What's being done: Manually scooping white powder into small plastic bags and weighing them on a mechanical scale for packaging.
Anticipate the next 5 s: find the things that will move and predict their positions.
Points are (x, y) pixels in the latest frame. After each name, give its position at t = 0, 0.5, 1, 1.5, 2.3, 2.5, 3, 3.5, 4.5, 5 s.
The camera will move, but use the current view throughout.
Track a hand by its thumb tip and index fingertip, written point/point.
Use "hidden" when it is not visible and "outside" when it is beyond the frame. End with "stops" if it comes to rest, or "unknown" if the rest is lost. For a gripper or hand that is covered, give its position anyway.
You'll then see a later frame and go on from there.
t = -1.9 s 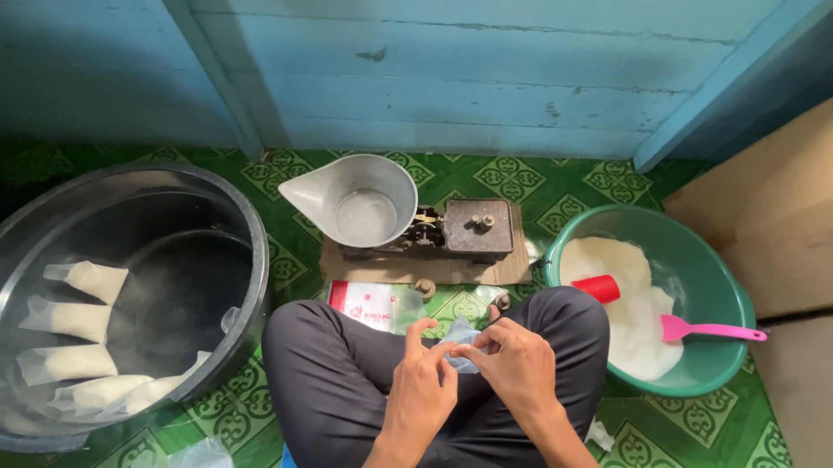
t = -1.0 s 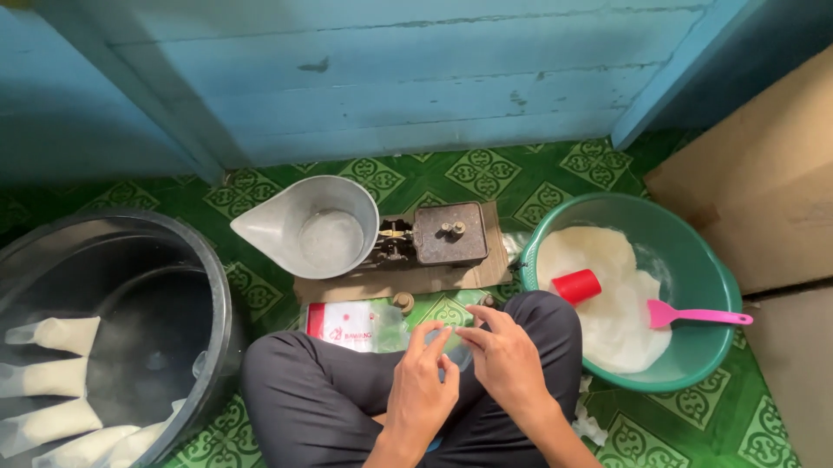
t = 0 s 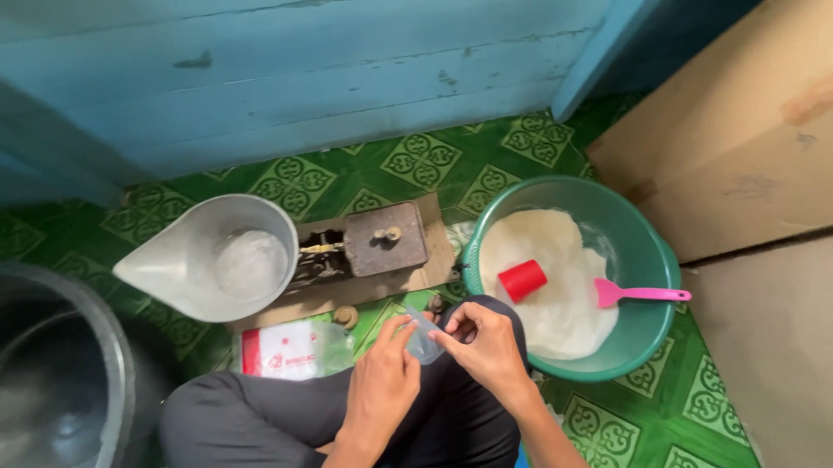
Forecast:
small clear plastic bag: (423, 337) (433, 335) (422, 338) (449, 312) (548, 291) (545, 292) (542, 292) (538, 294) (528, 289) (532, 287)
red plastic cup: (522, 279) (522, 279) (523, 284) (568, 281) (577, 299) (584, 300) (597, 299) (578, 290) (565, 283) (576, 283)
left hand: (404, 360)/(412, 328) (416, 353)/(424, 323) (407, 357)/(413, 330) (431, 324)/(443, 297) (534, 295)/(549, 275) (530, 298)/(544, 277) (527, 296)/(539, 276) (530, 299)/(539, 276) (535, 297)/(536, 271) (531, 293)/(536, 269)
right hand: (435, 337)/(451, 338) (506, 302)/(507, 301) (505, 297)/(545, 270) (550, 289)/(590, 275) (585, 295)/(590, 308) (591, 301)/(603, 308) (596, 300)/(617, 304) (561, 300)/(610, 284) (537, 303)/(595, 273) (552, 293)/(606, 278)

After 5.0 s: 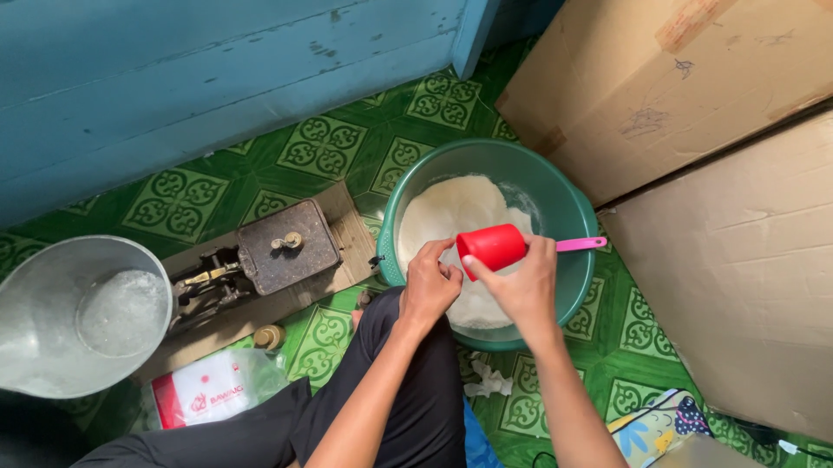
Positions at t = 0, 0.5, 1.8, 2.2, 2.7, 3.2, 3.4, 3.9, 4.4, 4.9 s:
red plastic cup: (491, 250) (519, 255) (510, 260) (501, 251) (481, 252) (477, 251) (481, 251) (511, 246) (490, 269) (501, 262)
right hand: (468, 266)/(518, 240) (504, 257)/(542, 257) (515, 260)/(530, 260) (484, 265)/(530, 239) (456, 280)/(505, 237) (453, 283)/(501, 235) (456, 280)/(507, 234) (504, 245)/(532, 247) (471, 273)/(506, 270) (509, 256)/(521, 270)

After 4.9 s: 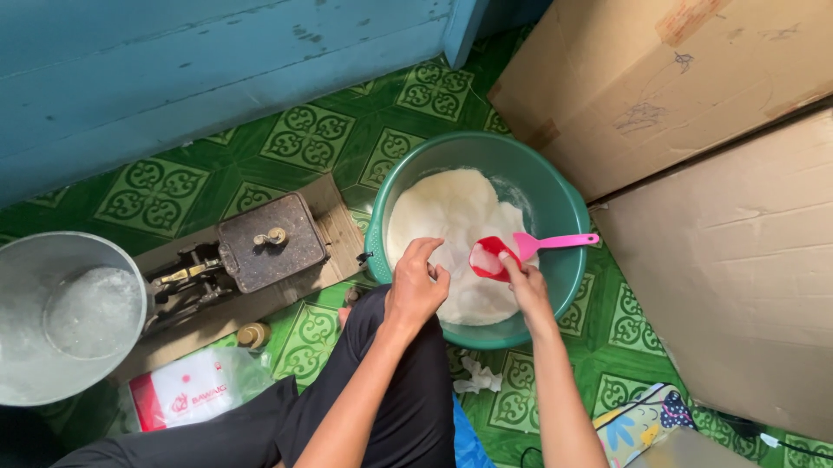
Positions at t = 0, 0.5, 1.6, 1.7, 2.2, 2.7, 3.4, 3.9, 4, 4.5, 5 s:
small clear plastic bag: (449, 256) (449, 257) (431, 264) (431, 264) (444, 256) (444, 257) (446, 258) (426, 256) (406, 264) (225, 321) (42, 363)
red plastic cup: (493, 259) (506, 248) (463, 249) (463, 250) (507, 243) (475, 278) (459, 288) stops
left hand: (434, 270)/(441, 242) (436, 271)/(441, 243) (440, 272)/(439, 244) (442, 271)/(440, 245) (435, 271)/(438, 242) (435, 270)/(440, 241) (439, 271)/(445, 236) (372, 276)/(365, 252) (356, 280)/(351, 259) (248, 307)/(258, 286) (24, 391)/(44, 357)
right hand: (501, 253)/(513, 266) (503, 250)/(532, 245) (438, 277)/(490, 233) (437, 278)/(491, 233) (498, 248)/(537, 238) (453, 286)/(493, 274) (462, 245)/(461, 244) (447, 238)/(443, 230) (425, 243)/(423, 233) (243, 271)/(246, 260) (21, 325)/(34, 310)

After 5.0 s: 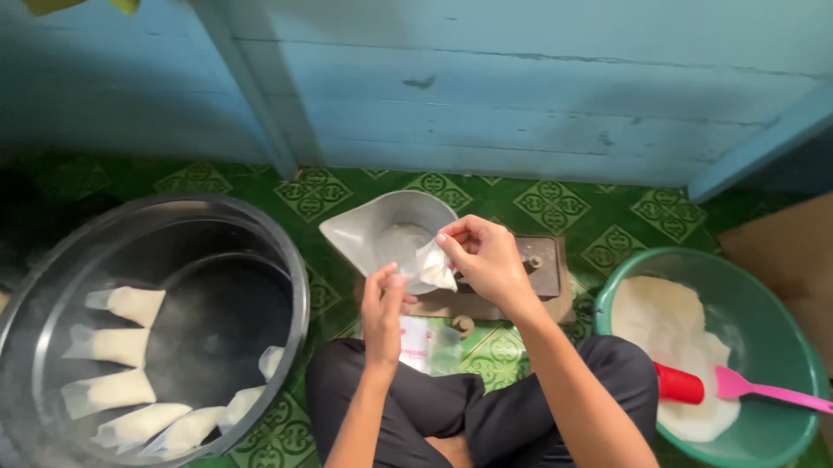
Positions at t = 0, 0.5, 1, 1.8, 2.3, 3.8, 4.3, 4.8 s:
small clear plastic bag: (431, 268) (420, 255) (441, 258) (439, 252) (441, 253) (439, 247) (438, 247) (443, 253)
left hand: (401, 279)/(396, 267) (406, 237)/(407, 234) (428, 249)/(430, 239) (429, 252)/(427, 233) (431, 257)/(433, 243) (440, 265)/(435, 260) (439, 273)/(436, 256) (429, 266)/(435, 251)
right hand: (442, 241)/(442, 237) (436, 231)/(437, 224) (463, 243)/(463, 242) (463, 245)/(459, 248) (458, 245)/(463, 234) (454, 238)/(460, 234) (447, 243)/(457, 235) (459, 248)/(468, 236)

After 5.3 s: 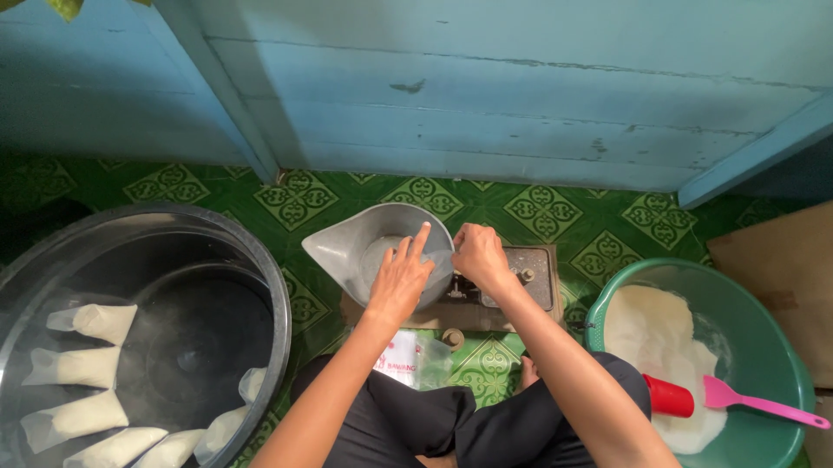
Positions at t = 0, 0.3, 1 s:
right hand: (457, 257)/(460, 248) (445, 258)/(453, 243) (444, 245)/(443, 241)

